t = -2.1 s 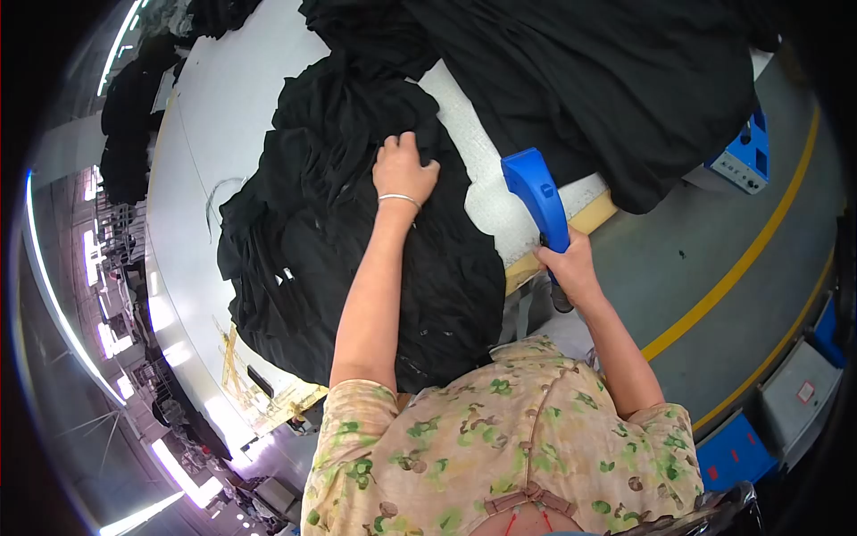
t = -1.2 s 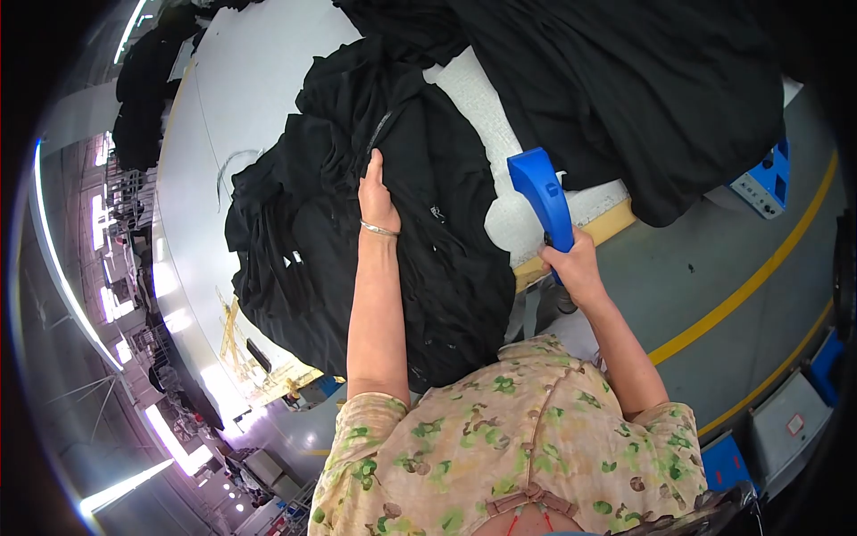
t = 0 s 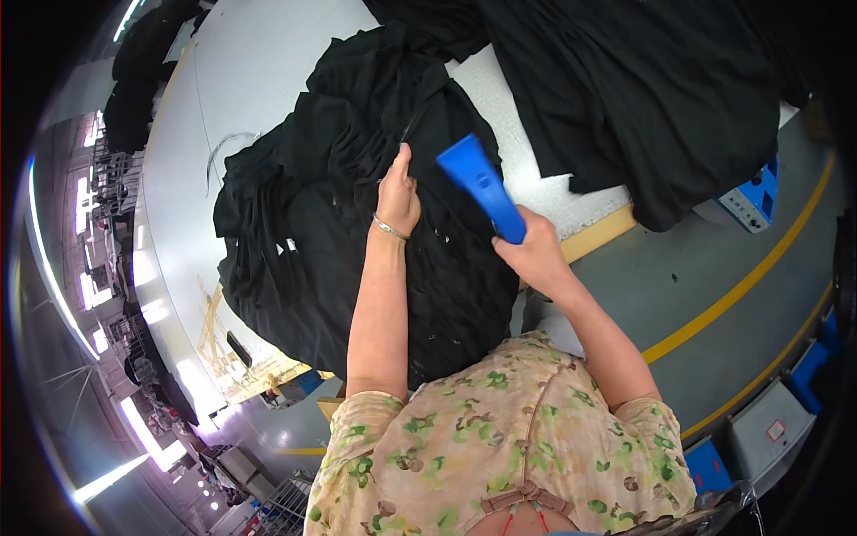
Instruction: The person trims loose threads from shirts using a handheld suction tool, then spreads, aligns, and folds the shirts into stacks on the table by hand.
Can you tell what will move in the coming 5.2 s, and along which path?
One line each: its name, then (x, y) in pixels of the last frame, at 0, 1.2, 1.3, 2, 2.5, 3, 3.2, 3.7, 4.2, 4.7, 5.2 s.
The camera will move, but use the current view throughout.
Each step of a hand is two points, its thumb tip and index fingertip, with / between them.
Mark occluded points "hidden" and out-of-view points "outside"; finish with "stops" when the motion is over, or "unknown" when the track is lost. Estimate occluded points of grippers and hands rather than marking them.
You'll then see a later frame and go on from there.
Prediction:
blue handheld suction thread trimmer: (483, 186) (578, 197) (581, 200) (578, 181) (562, 168) (578, 161) (582, 160) (611, 171) (582, 173) (562, 159) (627, 214)
stack of black shirts: (367, 217) (357, 229) (357, 229) (357, 229) (359, 225) (321, 225) (316, 218) (295, 209) (285, 185) (254, 184) (215, 178)
left hand: (400, 147)/(413, 146) (473, 200)/(473, 166) (389, 193)/(379, 169) (364, 273)/(345, 251) (271, 230)/(260, 231) (448, 216)/(420, 157) (411, 191)/(372, 143) (290, 137)/(252, 125) (258, 121)/(248, 111) (328, 176)/(293, 153) (428, 61)/(429, 60)
right hand: (495, 239)/(502, 230) (565, 244)/(571, 244) (567, 250)/(573, 249) (558, 238)/(565, 227) (548, 226)/(554, 214) (561, 222)/(568, 210) (563, 216)/(570, 207) (584, 226)/(593, 221) (551, 221)/(560, 219) (544, 214)/(552, 212) (594, 255)/(603, 254)

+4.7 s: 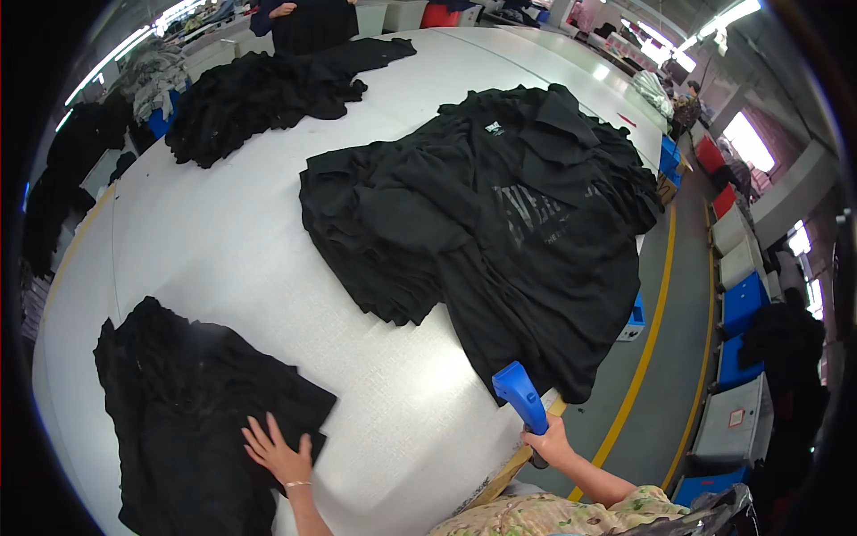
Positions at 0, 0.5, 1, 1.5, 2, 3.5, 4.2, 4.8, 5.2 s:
blue handheld suction thread trimmer: (522, 395) (569, 407) (619, 425) (614, 431) (613, 429) (546, 467) (529, 426) (518, 432) (491, 439)
stack of black shirts: (201, 429) (153, 401) stops
stack of black shirts with grey lettering: (506, 225) (506, 225) (532, 238) (528, 243) (533, 243) (390, 513) (416, 493) stops
left hand: (305, 438)/(267, 415) (392, 328)/(386, 323) (555, 307)/(522, 303) (521, 278)/(504, 287) (532, 296)/(513, 298) (395, 495)/(387, 485) (438, 417)/(438, 407) (441, 417)/(441, 430) (444, 419)/(441, 432)
right hand: (523, 435)/(527, 432) (558, 442)/(564, 438) (607, 453)/(611, 450) (607, 457)/(611, 455) (605, 456)/(608, 452) (538, 499)/(544, 495) (528, 460)/(531, 457) (518, 466)/(521, 463) (502, 472)/(500, 458)

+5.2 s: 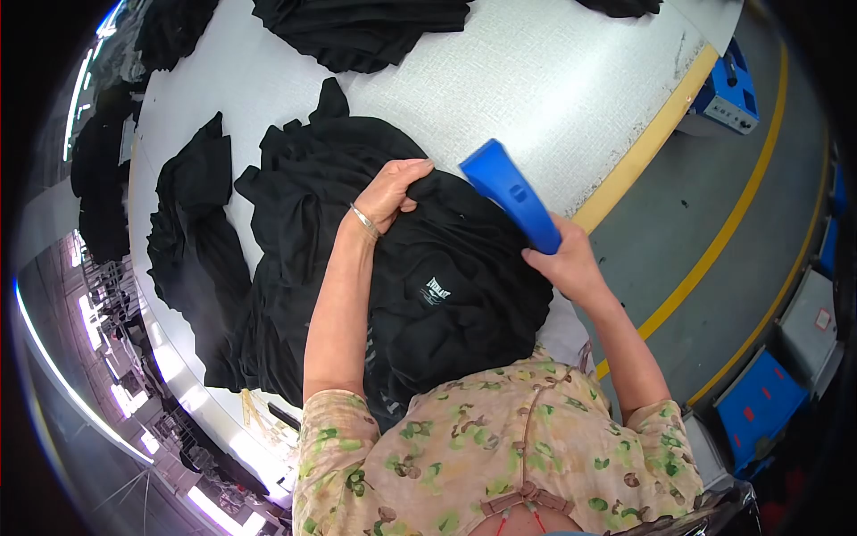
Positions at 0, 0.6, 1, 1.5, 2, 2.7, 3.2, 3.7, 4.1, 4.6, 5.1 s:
blue handheld suction thread trimmer: (513, 193) (501, 185) (495, 184) (542, 248) (564, 235) (569, 278) (590, 269) (588, 269) (579, 283) (564, 292) (570, 266)
stack of black shirts with grey lettering: (391, 265) (388, 268) (390, 270) (388, 282) (393, 291) (399, 294) (393, 296) (392, 300) (394, 299) (395, 304) (391, 298)
left hand: (433, 161)/(428, 179) (440, 158)/(437, 176) (437, 153)/(441, 163) (449, 280)/(462, 266) (477, 313)/(464, 306) (454, 300)/(450, 300) (454, 311)/(442, 307) (446, 311)/(444, 298) (504, 271)/(495, 272) (500, 268)/(493, 279) (447, 286)/(446, 282)
right hand: (527, 249)/(528, 225) (515, 246)/(515, 227) (512, 238)/(515, 227) (564, 299)/(569, 286) (559, 295)/(567, 288) (574, 325)/(581, 315) (576, 320)/(584, 316) (575, 319)/(584, 318) (572, 332)/(581, 325) (555, 342)/(565, 333) (559, 320)/(567, 317)

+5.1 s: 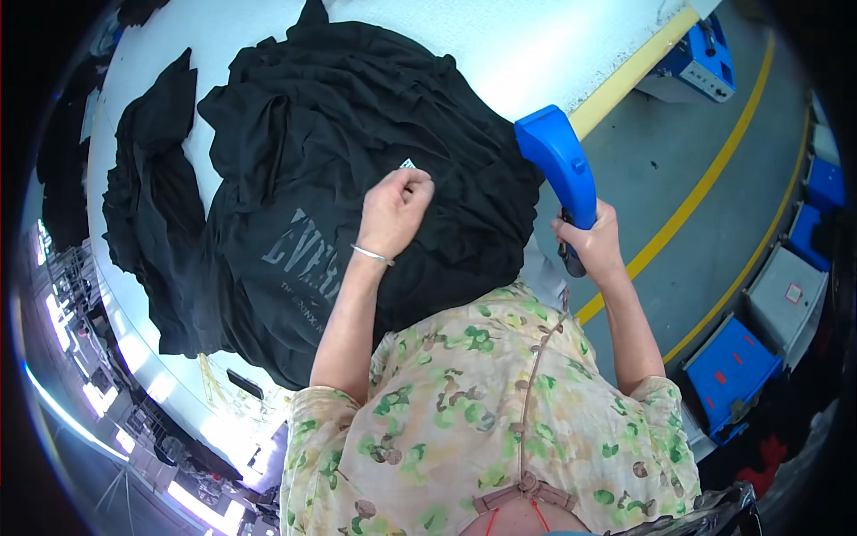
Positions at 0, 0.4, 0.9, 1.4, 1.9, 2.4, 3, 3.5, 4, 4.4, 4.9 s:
blue handheld suction thread trimmer: (564, 163) (500, 139) (397, 164) (409, 152) (434, 167) (470, 170) (480, 153) (520, 113) (530, 98) (513, 96) (436, 108)
stack of black shirts with grey lettering: (364, 197) (349, 196) (346, 206) (346, 205) (338, 199) (329, 200) (333, 199) (338, 185) (351, 176) (352, 177) (342, 176)
left hand: (429, 184)/(426, 183) (405, 220)/(397, 219) (431, 232)/(420, 233) (431, 237)/(417, 232) (382, 216)/(377, 216) (392, 203)/(388, 203) (387, 220)/(377, 200) (415, 110)/(392, 94) (390, 93)/(387, 82) (371, 84)/(374, 94) (371, 85)/(354, 103)
right hand: (555, 223)/(564, 219) (503, 211)/(509, 200) (449, 216)/(435, 196) (459, 209)/(439, 190) (472, 227)/(453, 204) (516, 239)/(508, 224) (512, 226)/(506, 209) (529, 179)/(526, 168) (535, 161)/(534, 151) (527, 162)/(525, 152) (470, 163)/(474, 144)

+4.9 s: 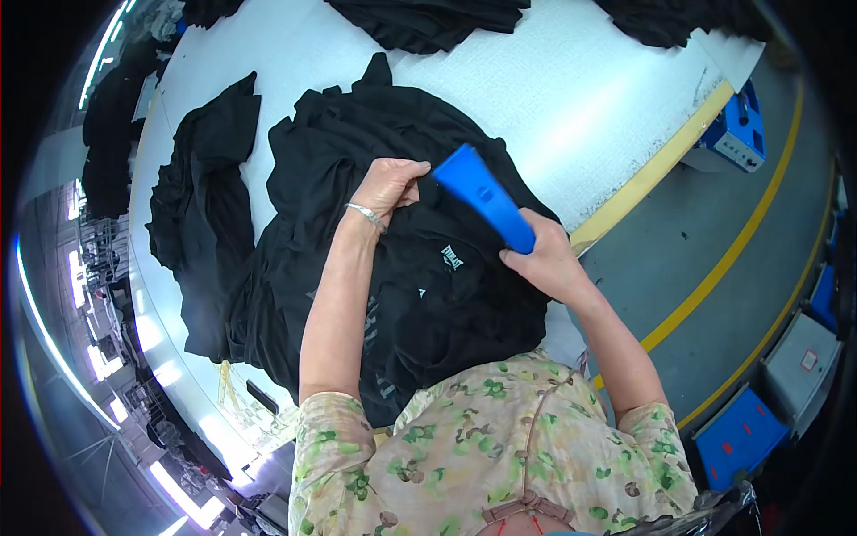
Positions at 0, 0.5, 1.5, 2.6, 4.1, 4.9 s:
blue handheld suction thread trimmer: (485, 197) (535, 169) (480, 179) (482, 186) (496, 179) (502, 179)
left hand: (429, 164)/(412, 180) (451, 191)/(422, 186) (425, 175)/(426, 159) (425, 181)/(423, 163) (441, 179)/(437, 180) (433, 185)/(444, 174)
right hand: (508, 252)/(513, 234) (528, 226)/(537, 218) (511, 226)/(514, 211) (503, 241)/(509, 230) (512, 236)/(514, 222) (510, 233)/(513, 218)

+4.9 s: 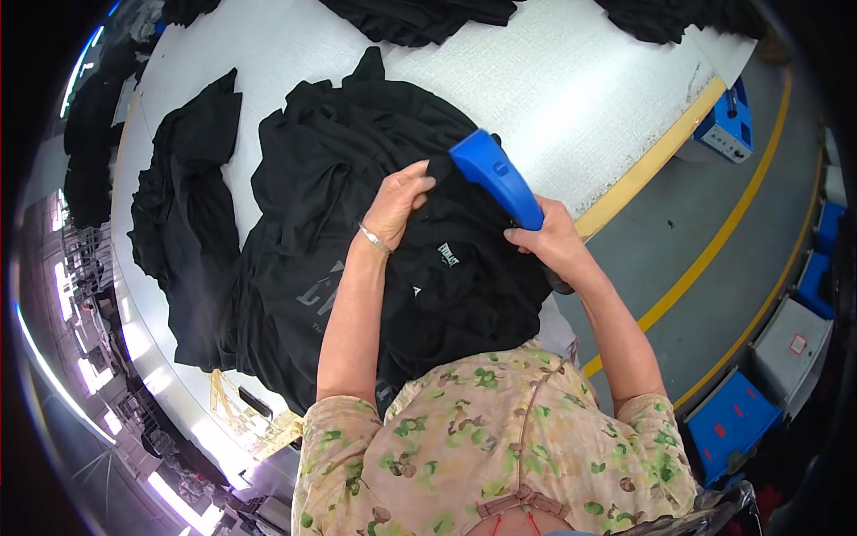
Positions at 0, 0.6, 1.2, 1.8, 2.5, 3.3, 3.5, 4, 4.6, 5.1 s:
blue handheld suction thread trimmer: (499, 177) (537, 167) (475, 188) (467, 174) (458, 192) (468, 202) (469, 196) (522, 164) (491, 174) (481, 167)
stack of black shirts with grey lettering: (388, 241) (392, 240) (387, 247) (368, 252) (369, 250) (380, 243) (381, 244) (384, 239) (385, 240) (377, 240)
left hand: (428, 183)/(439, 171) (447, 174)/(428, 172) (410, 195)/(407, 181) (395, 207)/(393, 185) (410, 194)/(404, 181) (419, 166)/(419, 184) (420, 164)/(420, 184) (443, 152)/(423, 142) (412, 143)/(399, 159) (418, 145)/(408, 164)
right hand: (509, 232)/(511, 216) (531, 223)/(539, 216) (505, 245)/(505, 227) (486, 242)/(491, 226) (485, 251)/(490, 237) (501, 248)/(505, 233) (499, 250)/(501, 233) (524, 220)/(525, 207) (509, 231)/(513, 211) (494, 225)/(502, 212)

